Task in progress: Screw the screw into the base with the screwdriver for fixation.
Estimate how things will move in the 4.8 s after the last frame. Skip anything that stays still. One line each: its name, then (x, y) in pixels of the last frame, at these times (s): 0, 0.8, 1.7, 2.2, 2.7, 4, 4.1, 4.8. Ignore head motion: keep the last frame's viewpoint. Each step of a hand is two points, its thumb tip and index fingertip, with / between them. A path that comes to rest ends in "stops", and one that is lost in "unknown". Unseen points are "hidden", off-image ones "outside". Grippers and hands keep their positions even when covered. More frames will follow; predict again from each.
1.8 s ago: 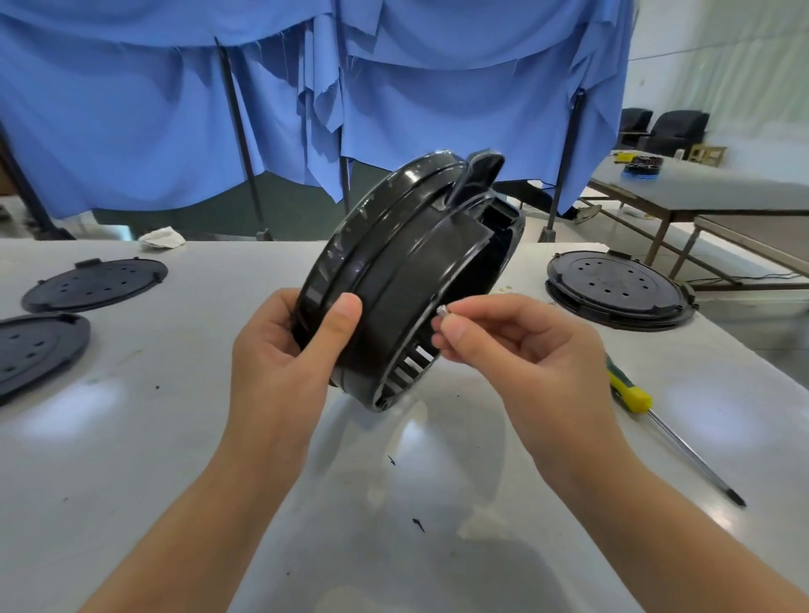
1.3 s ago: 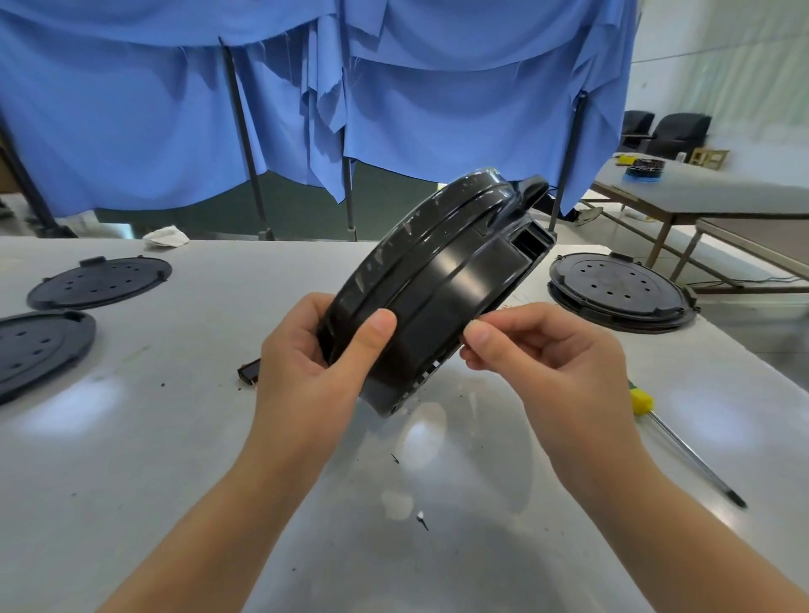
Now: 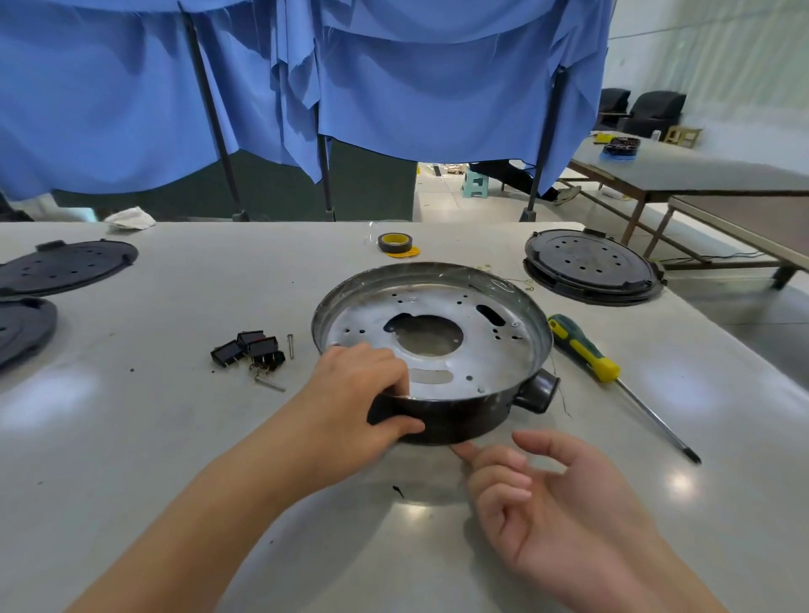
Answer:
long silver screw: (269, 384) hidden hidden (434, 363) (437, 356) (456, 401) (456, 401) hidden
left hand: (423, 422)/(397, 410) (292, 334)/(328, 315) (294, 327)/(304, 331) (416, 352)/(432, 345) (422, 341)/(435, 336) (445, 412)/(430, 425) (451, 411)/(435, 424) (461, 387)/(464, 398)
right hand: (506, 433)/(478, 426) (459, 377)/(457, 379) (423, 418)/(422, 417) (451, 378)/(444, 368) (455, 380)/(444, 365) (460, 366)/(443, 358) (488, 338)/(475, 333) (561, 360)/(592, 328)

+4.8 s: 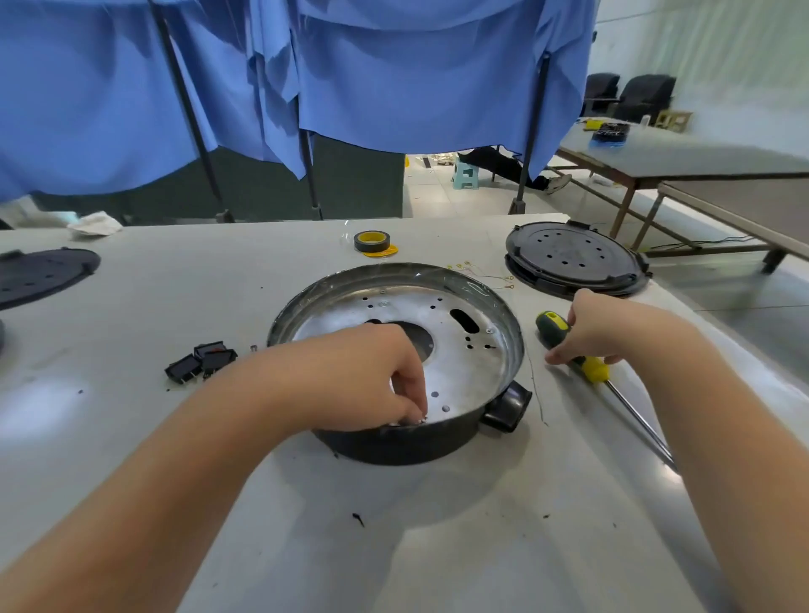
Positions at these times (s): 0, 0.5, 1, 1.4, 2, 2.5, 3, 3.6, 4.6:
green and yellow screwdriver: (595, 370) (571, 346) (499, 268) (459, 272) (460, 267) (442, 283) (443, 291) (421, 293) (517, 344)
left hand: (427, 402)/(430, 414) (438, 407)/(426, 418) (428, 408)/(448, 405) (441, 412)/(421, 416) (413, 408)/(466, 390) (418, 415)/(454, 396) (422, 417)/(453, 402) (431, 416)/(447, 409) (436, 413)/(440, 422)
right hand: (541, 363)/(573, 327) (531, 333)/(544, 298) (493, 213)/(505, 174) (463, 217)/(482, 148) (467, 213)/(484, 139) (446, 233)/(458, 154) (399, 248)/(449, 225) (384, 270)/(396, 231) (448, 323)/(484, 311)

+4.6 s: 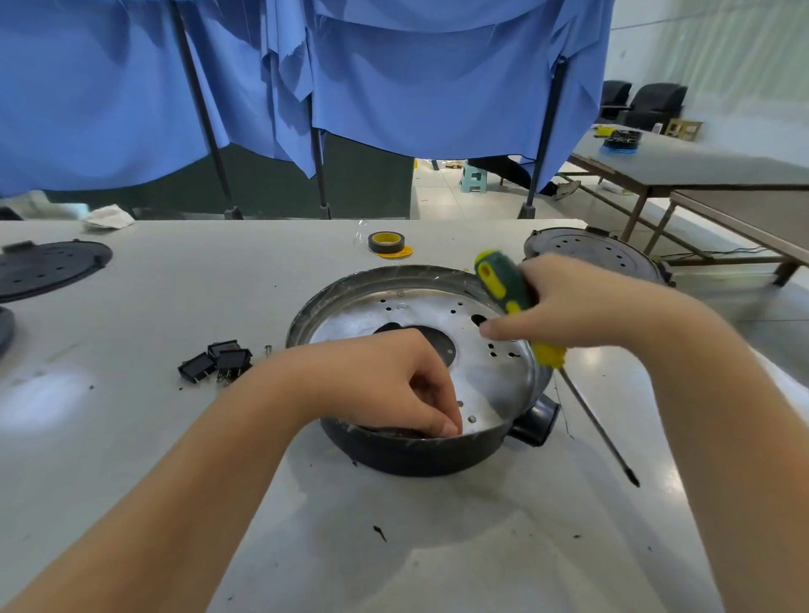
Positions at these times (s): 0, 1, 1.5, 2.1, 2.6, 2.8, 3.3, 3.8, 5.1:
green and yellow screwdriver: (549, 354) (496, 292) (490, 297) (477, 305) (449, 309) (459, 306) (456, 303) (467, 307) (471, 310)
left hand: (462, 423)/(466, 433) (430, 412)/(461, 398) (426, 412)/(462, 411) (434, 422)/(467, 411) (470, 416)/(471, 405) (466, 404)/(465, 398) (459, 413)/(470, 406) (480, 379)/(474, 362) (440, 418)/(449, 410)
right hand: (473, 329)/(510, 318) (456, 210)/(477, 240) (448, 220)/(472, 244) (440, 262)/(443, 243) (356, 276)/(449, 239) (379, 253)/(465, 239) (469, 286)/(419, 236) (425, 304)/(442, 254) (456, 299)/(428, 227)

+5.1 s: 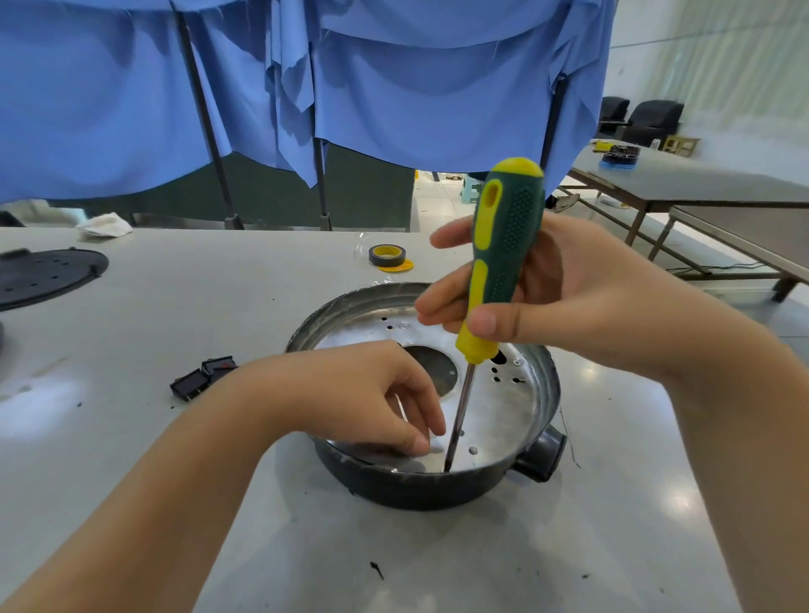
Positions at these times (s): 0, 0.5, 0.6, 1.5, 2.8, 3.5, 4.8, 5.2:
green and yellow screwdriver: (478, 339) (458, 313) (458, 313) (471, 348) (450, 328) (471, 338) (469, 338) (475, 346)
left hand: (442, 447)/(451, 439) (462, 456)/(469, 425) (475, 448)/(496, 406) (498, 415)/(493, 362) (472, 357)/(491, 320) (474, 351)/(500, 313) (424, 489)/(418, 479) (420, 468)/(415, 470)
right hand: (463, 328)/(433, 251) (366, 344)/(449, 248) (368, 339)/(453, 250) (439, 349)/(467, 306) (459, 280)/(426, 202) (478, 255)/(449, 158) (448, 249)/(434, 169) (430, 207)/(534, 200)

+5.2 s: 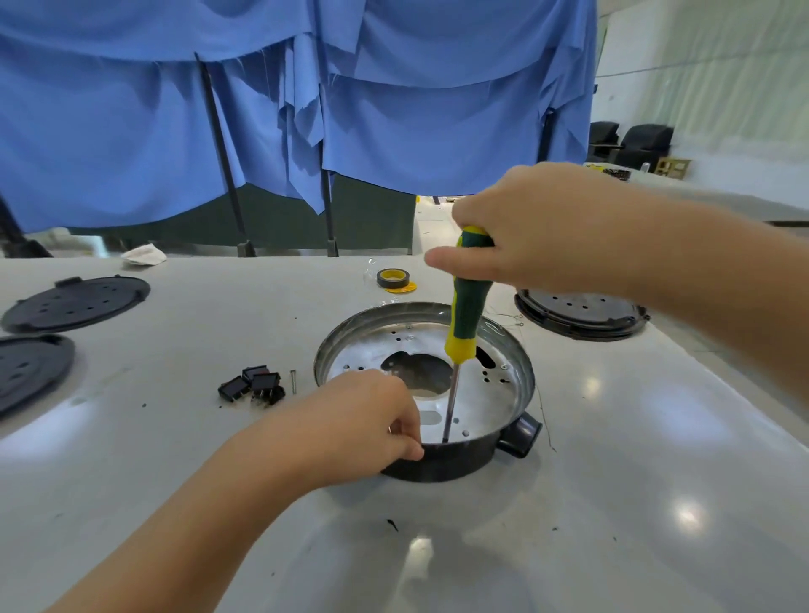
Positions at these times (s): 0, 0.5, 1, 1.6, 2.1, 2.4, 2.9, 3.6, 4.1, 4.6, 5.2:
left hand: (424, 443)/(421, 446) (426, 440)/(422, 445) (424, 437)/(420, 442) (426, 436)/(424, 442) (429, 435)/(425, 441) (430, 434)/(425, 439) (431, 436)/(426, 443) (432, 433)/(426, 443) (432, 433)/(426, 443) (466, 401)/(452, 391) (470, 406)/(470, 410)
right hand: (428, 253)/(498, 245) (411, 259)/(464, 269) (440, 265)/(505, 261) (437, 250)/(453, 250) (435, 250)/(428, 253) (427, 242)/(449, 251) (427, 239)/(403, 246) (415, 254)/(468, 256) (423, 235)/(486, 244) (440, 251)/(413, 236) (446, 223)/(490, 256)

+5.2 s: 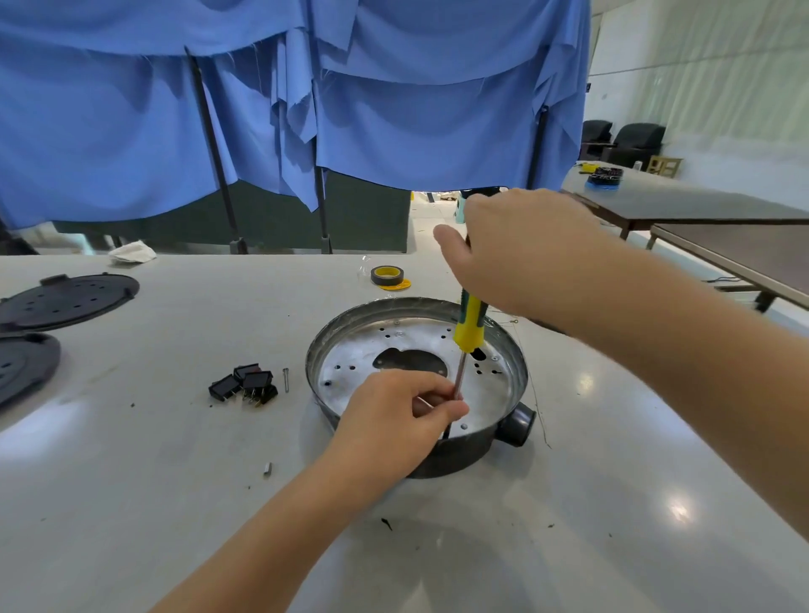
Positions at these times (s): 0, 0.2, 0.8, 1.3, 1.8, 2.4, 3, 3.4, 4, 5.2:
round black base with metal plate: (417, 382) (417, 382) (417, 382) (417, 382) (417, 382) (415, 386) (449, 406) (434, 397) (413, 387) (413, 387)
green and yellow screwdriver: (469, 334) (453, 338) (452, 335) (444, 339) (452, 331) (527, 352) (531, 327) (502, 304) (549, 403) hidden
short silver screw: (268, 469) (268, 469) (268, 469) (268, 469) (268, 469) (268, 469) (268, 469) (268, 469) (268, 469) (341, 371)
left hand: (465, 404)/(465, 407) (454, 405)/(463, 407) (459, 397)/(458, 407) (446, 397)/(464, 402) (444, 384)/(455, 358) (329, 363)/(315, 319) (331, 357)/(321, 337) (328, 378)/(339, 347) (283, 354)/(308, 362) (351, 387)/(347, 373)
right hand: (440, 217)/(485, 251) (455, 251)/(408, 221) (410, 229)/(464, 225) (428, 260)/(420, 225) (424, 248)/(433, 233) (504, 374)/(528, 364) (529, 348)/(528, 336) (485, 322)/(490, 309) (512, 352)/(522, 349) (441, 347)/(437, 324)

